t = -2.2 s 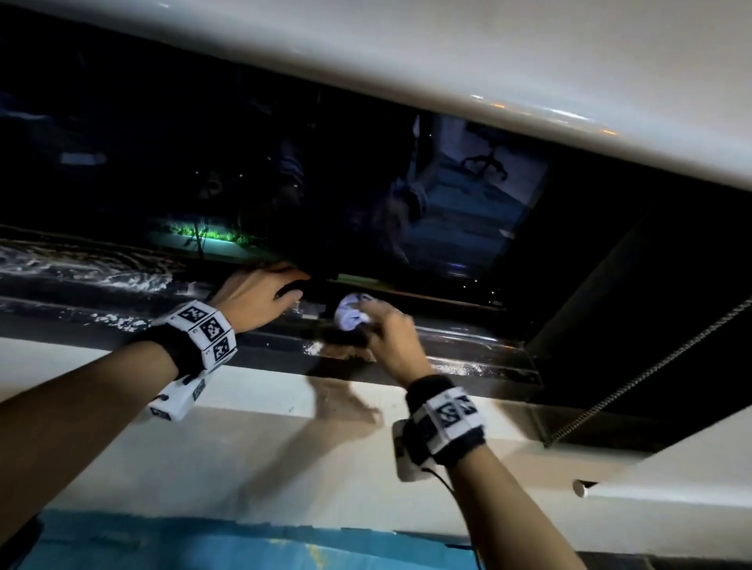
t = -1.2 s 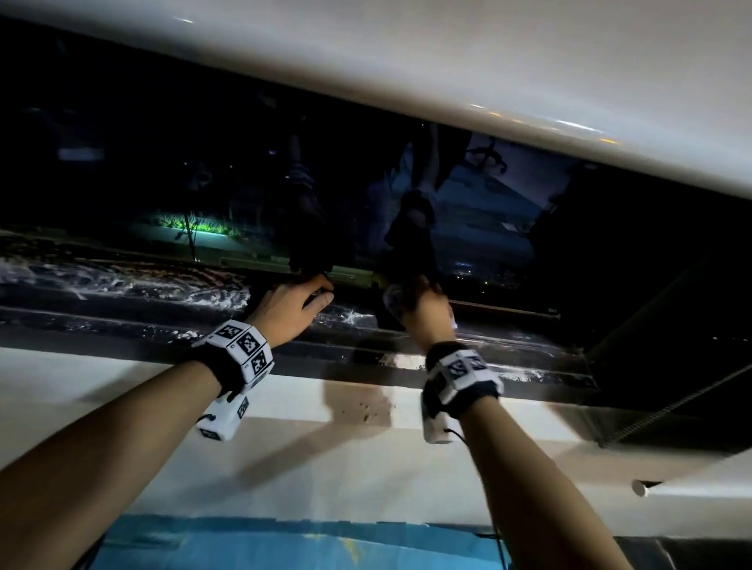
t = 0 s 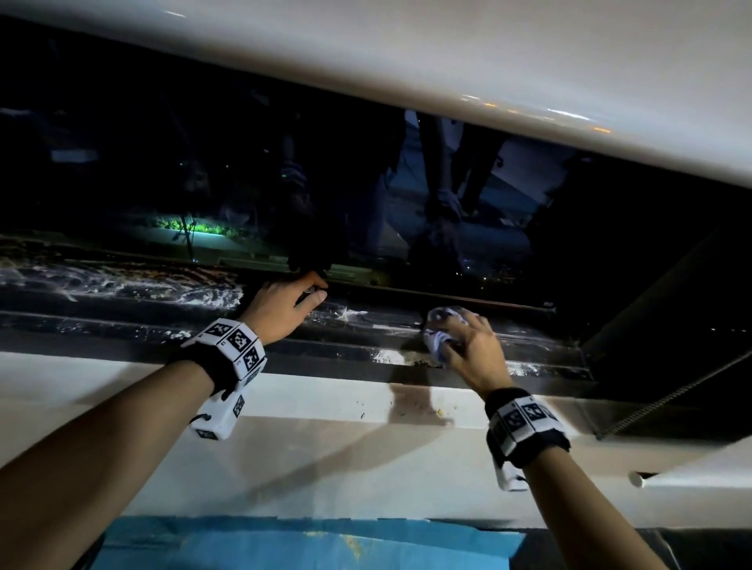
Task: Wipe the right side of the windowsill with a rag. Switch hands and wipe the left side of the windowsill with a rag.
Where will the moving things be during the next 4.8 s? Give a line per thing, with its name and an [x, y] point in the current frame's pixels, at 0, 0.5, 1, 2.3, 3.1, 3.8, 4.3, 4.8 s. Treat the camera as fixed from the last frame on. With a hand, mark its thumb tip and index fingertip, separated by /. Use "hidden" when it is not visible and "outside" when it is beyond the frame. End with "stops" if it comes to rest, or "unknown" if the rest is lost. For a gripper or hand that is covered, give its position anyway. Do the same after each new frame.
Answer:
light purple rag: [443, 331] [417, 335] [531, 329] [513, 325] [391, 291] [301, 252] [238, 225] [243, 290]
left hand: [321, 291]/[323, 287] [322, 293]/[323, 287] [321, 290]/[321, 286] [320, 289]/[320, 286] [279, 285]/[287, 269] [225, 262]/[237, 248] [258, 238]/[247, 207] [248, 284]/[258, 292]
right hand: [442, 345]/[432, 329] [418, 333]/[420, 324] [516, 327]/[529, 325] [492, 323]/[505, 318] [379, 295]/[396, 278] [307, 235]/[312, 232] [261, 249]/[267, 223] [302, 293]/[304, 279]

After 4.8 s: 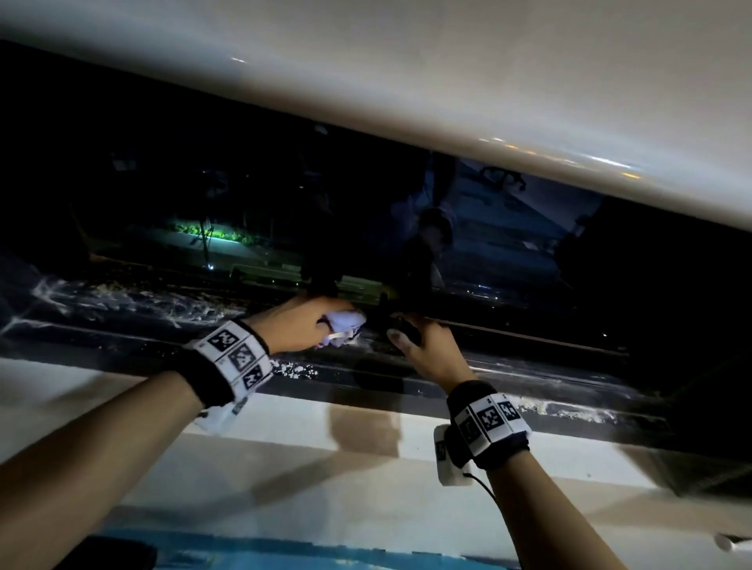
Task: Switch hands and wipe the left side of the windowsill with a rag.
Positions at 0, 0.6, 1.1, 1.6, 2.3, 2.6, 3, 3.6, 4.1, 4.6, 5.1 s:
light purple rag: [342, 326] [326, 337] [328, 336] [339, 326] [310, 318] [331, 326] [310, 335] [320, 335] [299, 329] [297, 303] [296, 306]
left hand: [348, 320]/[355, 327] [322, 337]/[324, 348] [308, 339]/[342, 331] [337, 332]/[351, 301] [295, 316]/[319, 311] [310, 331]/[345, 317] [287, 344]/[323, 319] [308, 352]/[335, 320] [272, 339]/[269, 287] [124, 288]/[127, 266] [123, 293]/[131, 277]
right hand: [393, 329]/[392, 315] [391, 331]/[395, 319] [393, 330]/[396, 318] [393, 331]/[397, 318] [392, 332]/[396, 317] [387, 332]/[395, 319] [392, 333]/[396, 319] [392, 323]/[385, 295] [283, 347]/[288, 318] [285, 315]/[305, 299] [276, 315]/[300, 297]

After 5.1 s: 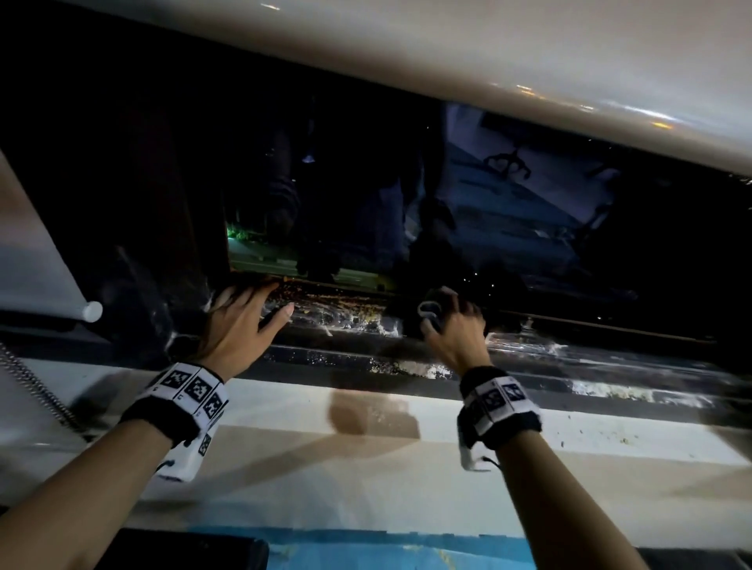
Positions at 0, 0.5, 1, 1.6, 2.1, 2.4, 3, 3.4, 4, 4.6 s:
light purple rag: [436, 310] [457, 310] [426, 326] [419, 324] [376, 304] [428, 297] [403, 297] [377, 302] [365, 309] [356, 310]
right hand: [427, 320]/[431, 302] [460, 324]/[455, 320] [439, 348]/[432, 331] [432, 338]/[423, 329] [384, 313]/[387, 297] [440, 314]/[433, 299] [412, 305]/[402, 301] [385, 310]/[391, 295] [367, 319]/[359, 310] [368, 329]/[349, 322]

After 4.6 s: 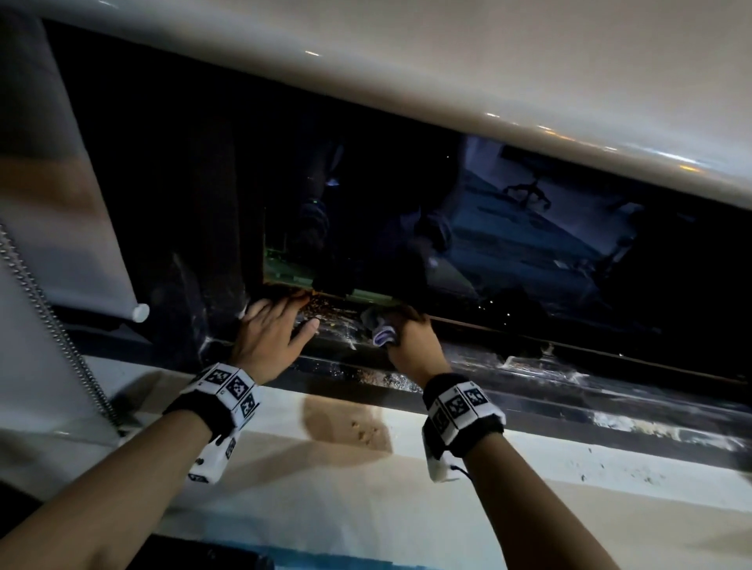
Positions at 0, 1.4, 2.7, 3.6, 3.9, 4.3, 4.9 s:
light purple rag: [381, 327] [353, 312] [334, 322] [353, 353] [387, 307] [358, 299] [275, 290]
left hand: [315, 320]/[305, 302] [314, 321]/[304, 306] [307, 317]/[305, 307] [303, 313]/[308, 290] [362, 304]/[360, 281] [354, 307]/[356, 272] [304, 287]/[295, 273]
right hand: [391, 345]/[373, 337] [359, 327]/[358, 311] [343, 340]/[327, 315] [369, 362]/[354, 355] [381, 284]/[390, 282] [377, 245]/[339, 278] [403, 291]/[400, 287]

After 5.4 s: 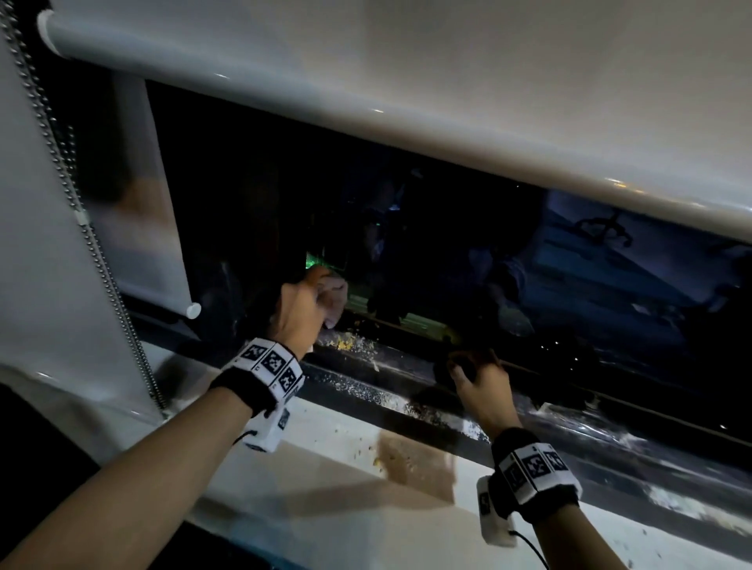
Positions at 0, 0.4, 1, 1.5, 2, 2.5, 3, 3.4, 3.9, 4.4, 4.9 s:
light purple rag: [327, 297] [339, 318] [328, 313] [315, 310] [327, 302] [351, 326] [392, 351] [325, 314] [333, 312] [400, 342] [452, 364]
left hand: [322, 304]/[332, 287] [368, 316]/[355, 308] [347, 308]/[348, 303] [337, 304]/[339, 296] [328, 293]/[338, 287] [357, 318]/[357, 295] [417, 351]/[417, 341] [350, 305]/[347, 299] [366, 308]/[358, 308] [420, 336]/[410, 337] [475, 365]/[461, 362]
right hand: [453, 367]/[451, 359] [451, 370]/[450, 357] [451, 370]/[450, 359] [452, 372]/[451, 359] [454, 372]/[450, 358] [451, 372]/[449, 360] [453, 374]/[450, 361] [454, 373]/[450, 361] [463, 373]/[451, 360] [478, 377]/[474, 361] [477, 376]/[476, 370]

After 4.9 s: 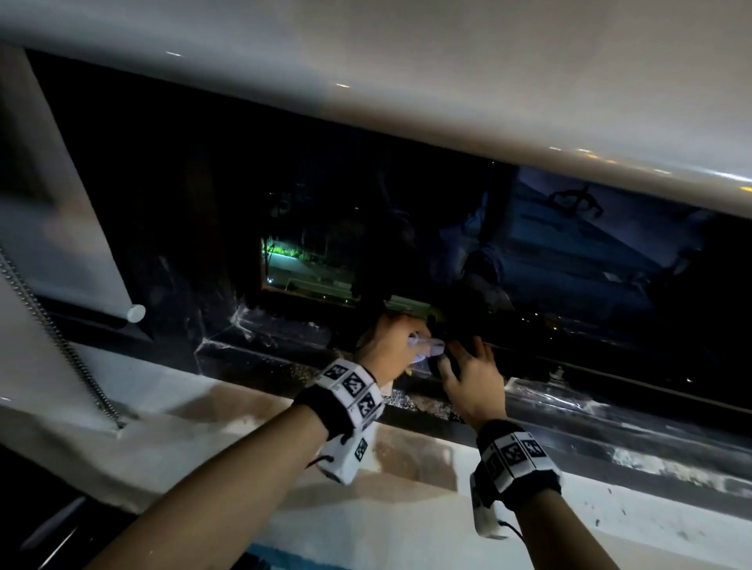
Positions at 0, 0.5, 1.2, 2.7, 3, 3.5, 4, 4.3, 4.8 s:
light purple rag: [417, 347] [407, 358] [417, 371] [471, 378] [488, 371] [453, 382] [411, 346] [400, 346] [325, 341]
left hand: [440, 346]/[427, 344] [411, 358]/[415, 349] [427, 367]/[432, 364] [502, 389]/[487, 379] [518, 370]/[503, 368] [462, 398]/[475, 385] [421, 368]/[421, 302] [300, 324]/[299, 297] [234, 337]/[235, 323]
right hand: [443, 357]/[444, 351] [446, 360]/[441, 345] [482, 365]/[469, 331] [552, 396]/[534, 372] [550, 398]/[534, 371] [552, 378]/[538, 353] [426, 334]/[420, 314] [372, 346]/[417, 329] [332, 339]/[325, 342]

